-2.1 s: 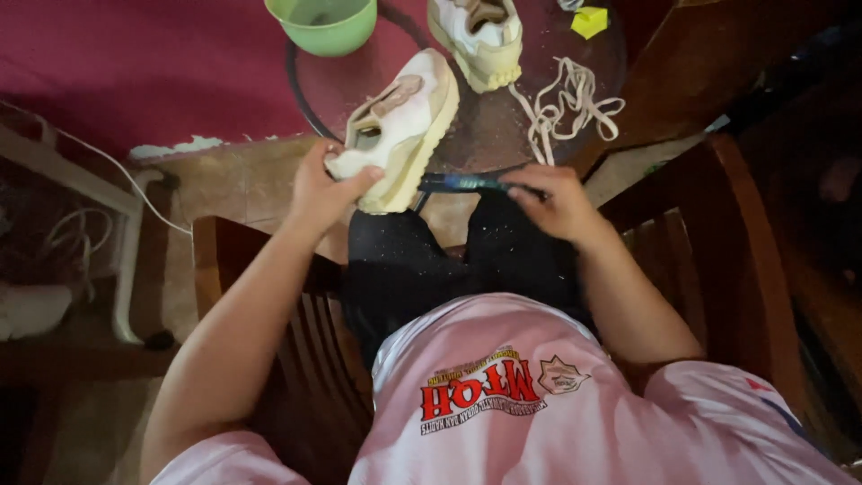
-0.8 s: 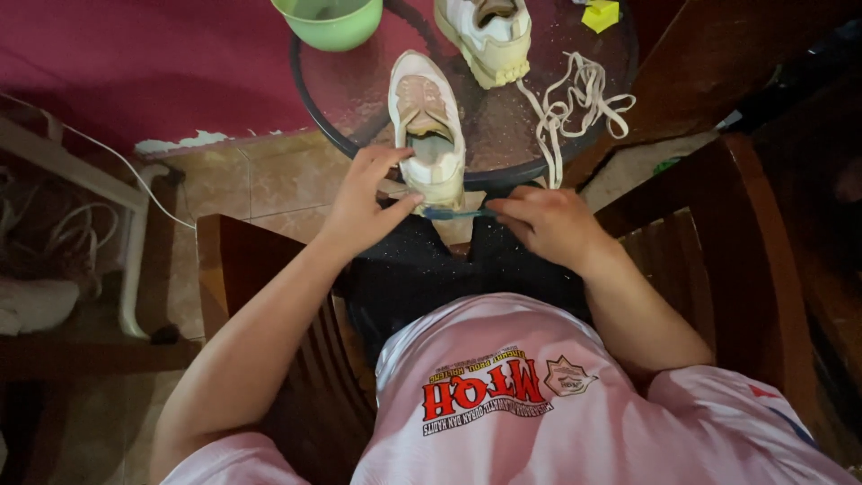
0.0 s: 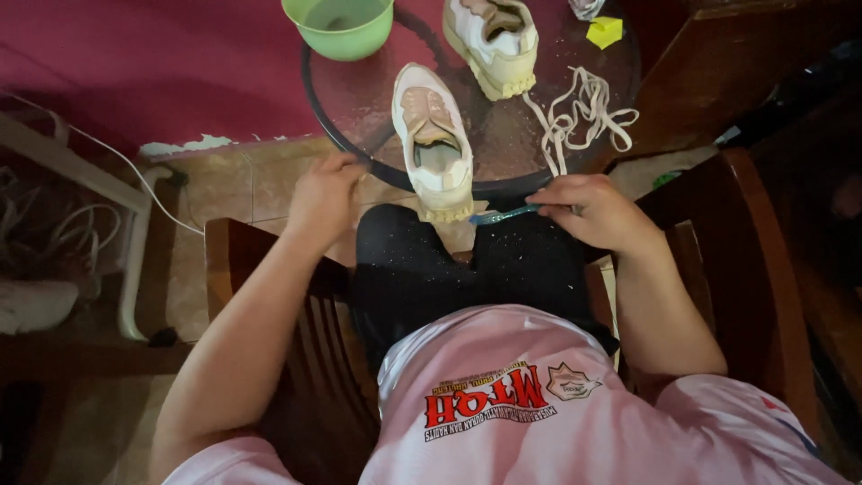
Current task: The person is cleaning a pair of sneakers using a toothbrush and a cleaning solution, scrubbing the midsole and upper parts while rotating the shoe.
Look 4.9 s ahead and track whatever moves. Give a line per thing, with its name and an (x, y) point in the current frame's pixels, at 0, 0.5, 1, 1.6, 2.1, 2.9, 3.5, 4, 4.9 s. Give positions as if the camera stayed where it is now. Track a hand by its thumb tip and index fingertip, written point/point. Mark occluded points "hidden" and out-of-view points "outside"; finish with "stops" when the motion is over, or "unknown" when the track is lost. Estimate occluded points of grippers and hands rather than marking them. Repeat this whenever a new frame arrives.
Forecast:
white and beige sneaker: (434, 139) (434, 139) (434, 139) (436, 149) (421, 151) (412, 150) (415, 158) (414, 160) (422, 163)
blue toothbrush: (515, 213) (512, 215) (514, 210) (500, 197) (520, 153) (531, 134) (531, 152) (545, 136) (464, 154)
left hand: (358, 187)/(366, 174) (349, 194)/(367, 169) (390, 179)/(372, 128) (440, 207)/(398, 176) (387, 191)/(369, 140) (370, 192)/(355, 133) (357, 188)/(350, 129) (359, 193)/(350, 138) (375, 203)/(362, 139)
right hand: (541, 207)/(526, 199) (539, 212)/(524, 201) (536, 207)/(527, 198) (520, 201)/(509, 196) (539, 168)/(535, 167) (546, 142)/(542, 131) (548, 165)/(540, 154) (560, 159)/(555, 147) (498, 177)/(482, 164)

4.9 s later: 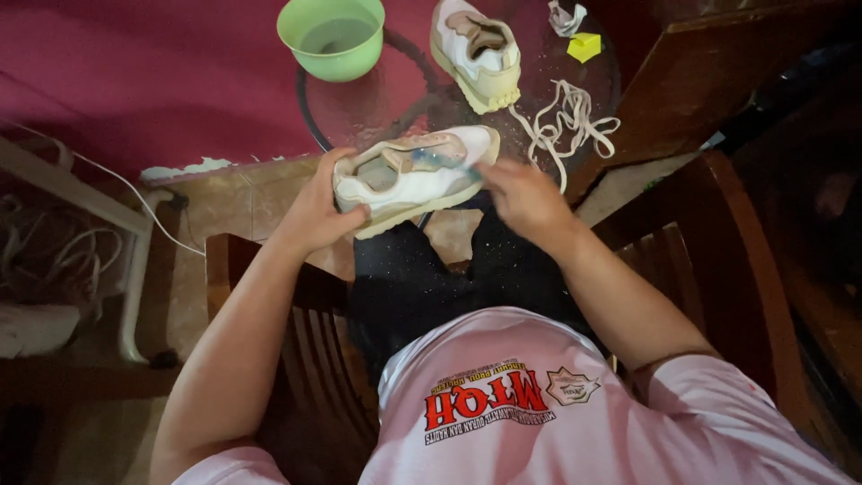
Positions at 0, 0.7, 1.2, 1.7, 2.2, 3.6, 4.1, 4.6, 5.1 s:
white and beige sneaker: (415, 175) (416, 176) (415, 175) (412, 171) (415, 156) (405, 161) (413, 154) (446, 169) (453, 178)
blue toothbrush: (454, 164) (485, 158) (464, 194) (526, 127) (507, 129) (406, 140) (426, 83) (478, 156) (476, 173)
left hand: (370, 214)/(356, 154) (386, 224)/(355, 151) (387, 217)/(355, 154) (376, 208)/(335, 143) (357, 176)/(346, 131) (382, 199)/(347, 151) (395, 195)/(352, 140) (413, 210)/(399, 180) (409, 223)/(410, 199)
right hand: (488, 185)/(471, 173) (510, 181)/(496, 167) (487, 207)/(477, 196) (555, 142)/(548, 129) (547, 135)/(535, 140) (452, 157)/(430, 136) (477, 102)/(450, 85) (529, 175)/(503, 162) (528, 183)/(507, 184)

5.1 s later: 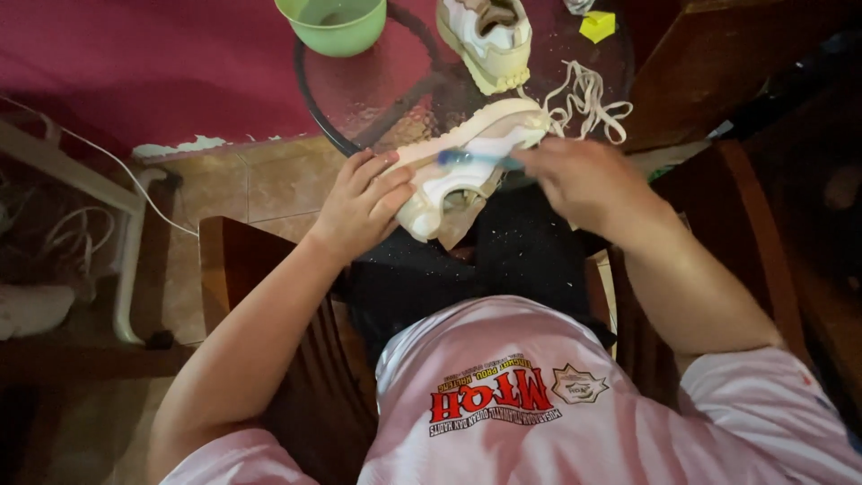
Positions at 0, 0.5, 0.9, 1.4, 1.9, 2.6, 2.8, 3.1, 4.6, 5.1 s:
white and beige sneaker: (462, 163) (466, 167) (466, 163) (465, 166) (465, 161) (464, 174) (467, 175) (468, 178) (465, 172) (442, 152)
blue toothbrush: (485, 159) (535, 110) (567, 100) (505, 147) (470, 165) (456, 166) (458, 166) (444, 172) (513, 149) (553, 85)
left hand: (415, 209)/(416, 184) (413, 202)/(415, 194) (413, 206)/(424, 181) (410, 208)/(425, 183) (432, 223)/(394, 151) (448, 231)/(388, 140) (446, 234)/(383, 138) (447, 235)/(380, 134) (437, 228)/(409, 145) (403, 192)/(374, 130)
right hand: (539, 170)/(517, 171) (595, 132)/(563, 113) (611, 119)/(595, 116) (539, 164)/(529, 152) (513, 183)/(499, 177) (500, 161)/(484, 168) (505, 163)/(489, 163) (493, 173)/(487, 175) (564, 153)/(543, 148) (594, 94)/(575, 86)

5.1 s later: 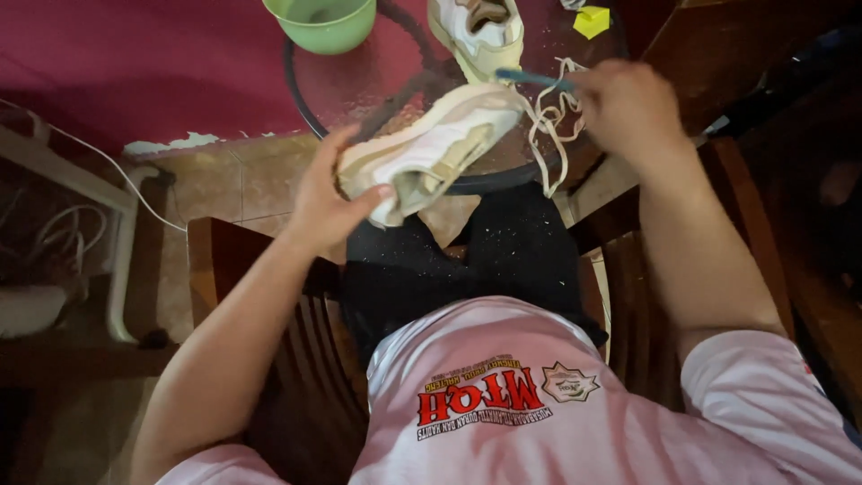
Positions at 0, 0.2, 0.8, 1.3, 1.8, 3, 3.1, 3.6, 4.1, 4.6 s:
white and beige sneaker: (428, 151) (418, 143) (392, 135) (406, 148) (410, 146) (393, 148) (394, 150) stops
blue toothbrush: (541, 81) (513, 82) (467, 148) (429, 178) (467, 161) (539, 105) (517, 123) (483, 125) (499, 109) (501, 117)
left hand: (389, 192)/(359, 129) (363, 168)/(348, 131) (356, 169)/(313, 108) (362, 164)/(337, 123) (357, 157)/(340, 125) (340, 166)/(327, 128) (341, 166)/(327, 126) (345, 177)/(330, 122) (349, 181)/(332, 119) (340, 170)/(329, 121)
right hand: (583, 90)/(564, 81) (562, 98)/(538, 80) (514, 162)/(493, 149) (474, 171)/(457, 174) (509, 166)/(494, 161) (567, 130)/(553, 111) (546, 138)/(532, 126) (517, 141)/(504, 130) (534, 121)/(520, 113) (538, 133)/(524, 123)

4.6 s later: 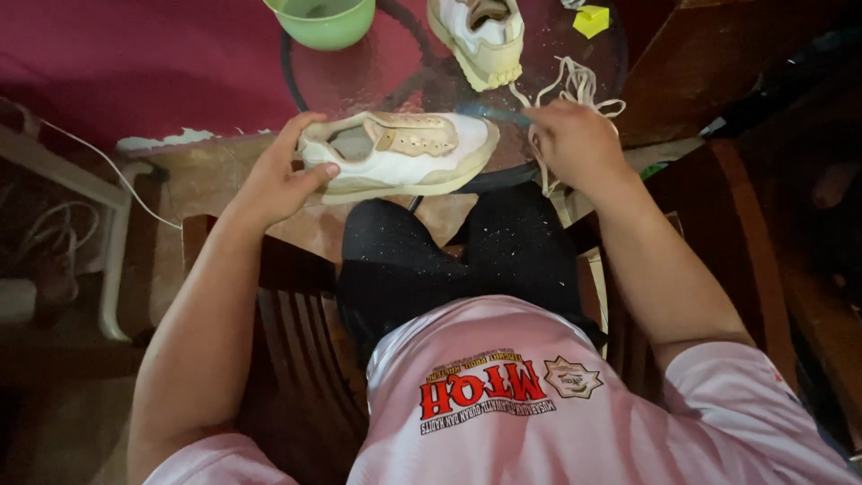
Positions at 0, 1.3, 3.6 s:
white and beige sneaker: (399, 154) (425, 122) (419, 115)
blue toothbrush: (501, 116) (574, 34) hidden
left hand: (339, 169)/(328, 118) (370, 101)/(379, 62) (508, 159)/(496, 99)
right hand: (538, 132)/(524, 122) (604, 51)/(598, 43) unknown

